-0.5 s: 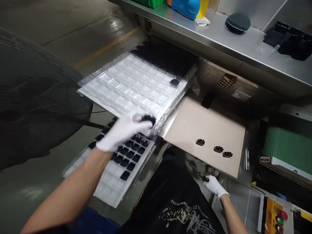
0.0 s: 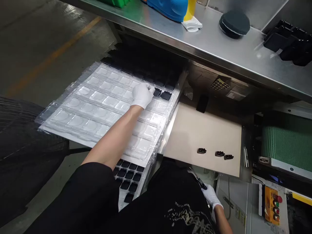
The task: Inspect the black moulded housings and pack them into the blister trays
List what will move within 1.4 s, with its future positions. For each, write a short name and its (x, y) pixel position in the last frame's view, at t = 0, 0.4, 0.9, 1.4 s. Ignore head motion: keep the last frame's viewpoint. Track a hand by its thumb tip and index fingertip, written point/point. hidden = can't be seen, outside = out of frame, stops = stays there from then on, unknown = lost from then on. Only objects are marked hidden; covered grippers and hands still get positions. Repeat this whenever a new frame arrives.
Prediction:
black air blow gun: (204, 182) (200, 182) (210, 200) (219, 205)
black moulded housing: (156, 92) (159, 95) (164, 104) hidden
black moulded housing: (201, 151) (201, 151) (199, 153) (187, 195)
left hand: (153, 91)/(152, 93) (165, 104)/(164, 101) (201, 157)/(200, 153) (193, 202)/(184, 192)

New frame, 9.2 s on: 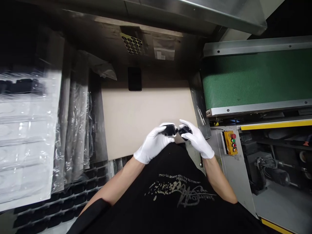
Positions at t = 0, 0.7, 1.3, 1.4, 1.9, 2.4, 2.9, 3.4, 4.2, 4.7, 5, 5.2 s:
black moulded housing: (169, 130) (170, 135) (169, 133) (168, 130) (167, 126) (174, 127) (178, 129) (176, 119) (182, 129) (176, 125) (170, 132) (168, 135)
black moulded housing: (185, 131) (191, 136) (193, 133) (192, 131) (191, 127) (197, 129) (193, 130) (188, 118) (195, 127) (198, 124) (195, 132) (193, 134)
left hand: (168, 127)/(173, 126) (178, 141)/(172, 122) (179, 139)/(168, 117) (178, 137)/(167, 115) (177, 131)/(167, 110) (182, 133)/(171, 111) (186, 131)/(183, 108) (180, 126)/(179, 103) (191, 137)/(188, 114) (183, 129)/(183, 109) (174, 137)/(177, 112) (177, 141)/(167, 109)
right hand: (183, 135)/(179, 122) (186, 141)/(191, 126) (183, 136)/(193, 119) (184, 133)/(192, 116) (183, 130)/(192, 109) (187, 131)/(201, 109) (189, 131)/(197, 109) (187, 121)/(188, 102) (191, 134)/(197, 113) (194, 128)/(198, 114) (188, 135)/(196, 118) (187, 138)/(197, 118)

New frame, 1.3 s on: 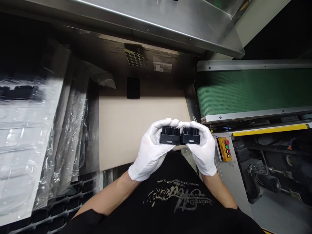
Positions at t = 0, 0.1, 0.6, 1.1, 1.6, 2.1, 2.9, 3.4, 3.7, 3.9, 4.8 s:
black moulded housing: (170, 136) (169, 134) (168, 130) (174, 130) (178, 132) (175, 125) (181, 133) (175, 130) (170, 136) (169, 138) (168, 141)
black moulded housing: (191, 136) (190, 134) (189, 131) (194, 132) (191, 133) (185, 124) (192, 132) (194, 129) (192, 136) (191, 137) (190, 142)
left hand: (179, 141)/(169, 122) (178, 139)/(168, 120) (178, 134)/(168, 116) (182, 136)/(171, 117) (185, 134)/(182, 114) (178, 131)/(177, 110) (189, 140)/(185, 120) (182, 133)/(181, 116) (174, 140)/(176, 118) (177, 144)/(168, 115) (177, 145)/(164, 117)
right hand: (182, 139)/(190, 124) (182, 137)/(189, 121) (181, 134)/(189, 115) (185, 134)/(197, 115) (188, 134)/(195, 114) (184, 127)/(185, 109) (188, 138)/(193, 119) (191, 133)/(194, 120) (186, 139)/(193, 123) (186, 141)/(194, 124) (185, 146)/(198, 124)

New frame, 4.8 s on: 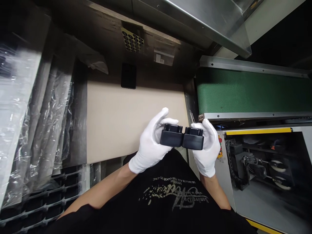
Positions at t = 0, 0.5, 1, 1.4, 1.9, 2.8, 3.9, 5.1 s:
black moulded housing: (172, 136) (172, 136) (171, 134) (169, 135) (173, 136) (161, 131) (162, 143) (151, 139)
black moulded housing: (193, 138) (192, 138) (190, 137) (189, 137) (185, 137) (185, 133) (185, 143) (174, 124)
left hand: (180, 141)/(168, 110) (181, 142)/(169, 109) (181, 142)/(167, 109) (182, 140)/(165, 109) (175, 135)/(171, 111) (161, 123)/(167, 125) (173, 150)/(172, 135) (160, 133)/(162, 126)
right hand: (187, 142)/(202, 121) (187, 140)/(202, 120) (187, 137)/(200, 118) (186, 139)/(200, 119) (184, 136)/(184, 124) (181, 131)/(178, 128) (172, 148)/(171, 136) (182, 123)/(180, 118)

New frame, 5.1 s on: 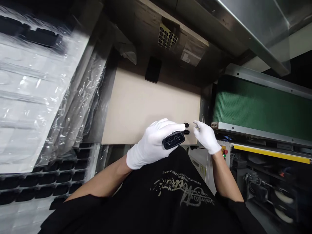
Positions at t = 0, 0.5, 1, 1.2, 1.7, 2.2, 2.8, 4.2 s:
black moulded housing: (173, 140) (184, 147) (184, 150) (183, 149) (184, 148) (184, 143) (177, 125) (177, 125)
left hand: (181, 136)/(186, 130) (192, 140)/(198, 137) (184, 138)/(193, 138) (187, 140)/(196, 139) (189, 140)/(198, 139) (186, 139)/(189, 136) (182, 129)/(180, 125) (177, 134)/(175, 131)
right hand: (195, 127)/(193, 122) (197, 158)/(189, 156) (198, 153)/(189, 147) (197, 152)/(186, 145) (206, 156)/(197, 152) (183, 185)/(175, 185) (185, 149)/(181, 148) (186, 138)/(185, 129)

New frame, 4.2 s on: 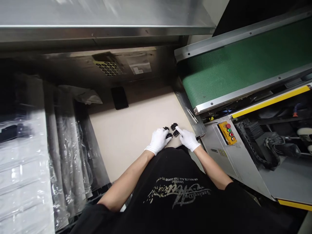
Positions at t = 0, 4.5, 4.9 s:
right hand: (181, 135)/(176, 127) (223, 169)/(228, 173) (236, 158)/(235, 161)

